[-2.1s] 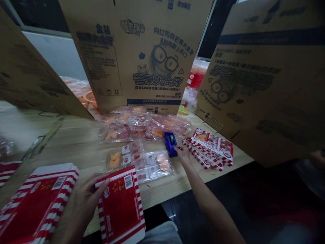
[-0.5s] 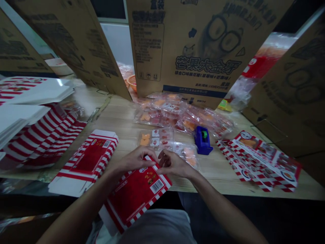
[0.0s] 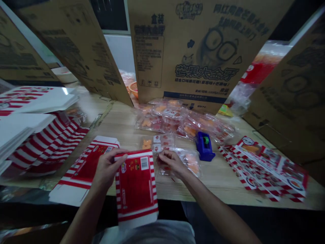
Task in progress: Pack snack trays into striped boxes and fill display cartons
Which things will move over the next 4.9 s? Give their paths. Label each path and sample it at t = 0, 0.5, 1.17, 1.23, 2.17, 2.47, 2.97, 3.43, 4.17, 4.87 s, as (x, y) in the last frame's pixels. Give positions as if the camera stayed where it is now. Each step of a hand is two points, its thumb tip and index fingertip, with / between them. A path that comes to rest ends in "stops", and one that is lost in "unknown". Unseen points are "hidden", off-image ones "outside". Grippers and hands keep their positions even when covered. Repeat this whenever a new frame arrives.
red-and-white striped snack box: (136, 186) (150, 201) (157, 202) (157, 202) (147, 167) (148, 167) (150, 167) (152, 176) (151, 203) (148, 207)
clear wrapped snack tray: (157, 144) (155, 145) (161, 142) (169, 141) (186, 172) (177, 166) hidden hidden hidden hidden
left hand: (128, 156)/(127, 152) (122, 193)/(123, 189) (146, 227)/(164, 184) (146, 228)/(164, 185) (147, 180)/(151, 155) (149, 182)/(151, 155) (151, 181)/(152, 155) (152, 179)/(137, 157) (144, 173)/(141, 177) (138, 176)/(139, 176)
right hand: (158, 155)/(159, 160) (147, 140)/(147, 139) (158, 144)/(152, 142) (165, 142)/(156, 137) (181, 159)/(168, 157) (177, 156)/(169, 151) (175, 164)/(173, 155) (166, 168)/(174, 165) (163, 171)/(166, 170) (157, 175)/(156, 173)

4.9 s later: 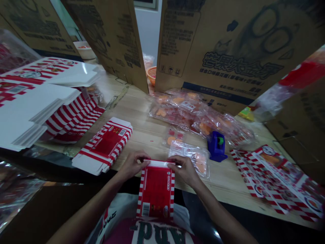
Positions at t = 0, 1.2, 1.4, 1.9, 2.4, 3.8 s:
red-and-white striped snack box: (157, 190) (162, 183) (162, 181) (164, 182) (164, 192) (157, 152)
left hand: (150, 161)/(151, 162) (160, 162)/(157, 157) (161, 163)/(157, 156) (162, 165)/(158, 158) (161, 166)/(158, 162) (154, 161)/(157, 146)
right hand: (168, 164)/(167, 162) (221, 154)/(223, 151) (223, 151)/(222, 153) (228, 154)/(222, 155) (227, 162)/(225, 165) (192, 135)/(186, 137)

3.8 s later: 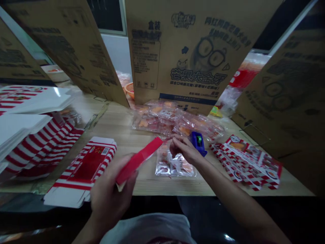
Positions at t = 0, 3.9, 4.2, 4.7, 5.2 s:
red-and-white striped snack box: (85, 168) (149, 163) (148, 165) (145, 166) (147, 170)
left hand: (137, 171)/(136, 156) (139, 159)/(139, 154) (140, 162)/(139, 160) (139, 157)/(134, 166) (139, 166)/(143, 163)

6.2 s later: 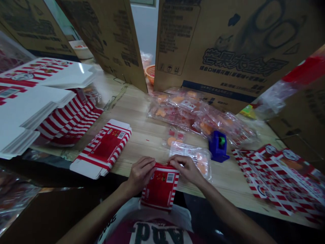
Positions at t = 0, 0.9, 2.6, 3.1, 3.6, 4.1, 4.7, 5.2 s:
red-and-white striped snack box: (160, 186) (162, 183) (150, 180) (145, 182) (152, 159) (154, 166) (149, 163) (151, 161)
clear wrapped snack tray: (191, 159) (191, 159) (191, 159) (191, 159) (191, 159) (189, 152) (203, 148) (199, 172)
left hand: (154, 167)/(158, 164) (154, 167)/(157, 162) (167, 151)/(168, 151) (168, 159)/(169, 160) (133, 145)/(129, 142) (147, 180)/(163, 152) (149, 181)/(159, 152) (158, 173)/(160, 148)
right hand: (169, 162)/(168, 165) (164, 169)/(165, 169) (209, 157)/(208, 161) (168, 168)/(171, 163) (192, 175)/(187, 175) (202, 161)/(202, 167) (217, 158)/(218, 160) (201, 154)/(195, 143)

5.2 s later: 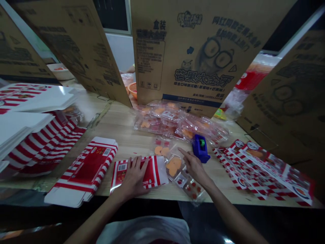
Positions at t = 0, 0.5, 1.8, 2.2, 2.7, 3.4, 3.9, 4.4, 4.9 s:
red-and-white striped snack box: (140, 174) (138, 176) (154, 191) (152, 199) (151, 199) (152, 201) stops
clear wrapped snack tray: (185, 176) (177, 177) hidden hidden hidden hidden hidden hidden hidden
left hand: (148, 186)/(147, 159) (149, 191)/(152, 162) (146, 177)/(142, 160) (147, 180)/(146, 176) (143, 170)/(140, 172) (147, 173)/(147, 172) (143, 173)/(147, 174) (145, 173)/(146, 175) (145, 176)/(146, 176)
right hand: (185, 158)/(179, 148) (166, 171)/(161, 168) (166, 170)/(169, 163) (164, 174)/(165, 179) (162, 172)/(162, 169) (162, 173)/(161, 171) (164, 174)/(161, 174) (159, 176)/(160, 174) (160, 176)/(160, 175)

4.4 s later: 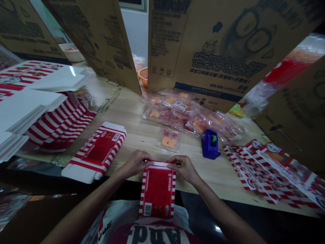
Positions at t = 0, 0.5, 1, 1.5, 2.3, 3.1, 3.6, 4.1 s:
red-and-white striped snack box: (158, 190) (158, 190) (160, 191) (159, 191) (160, 192) (162, 190) (164, 190) (165, 193)
left hand: (153, 162)/(153, 164) (153, 165)/(154, 165) (154, 161)/(154, 167) (153, 162)/(156, 166) (157, 164)/(157, 164) (158, 162)/(157, 162) (162, 163)/(161, 165) (166, 166)/(165, 168)
right hand: (167, 167)/(168, 165) (167, 167)/(167, 166) (172, 166)/(171, 167) (171, 167)/(170, 167) (182, 166)/(179, 159) (218, 158)/(216, 159) (194, 156)/(194, 159) (169, 172)/(175, 166)

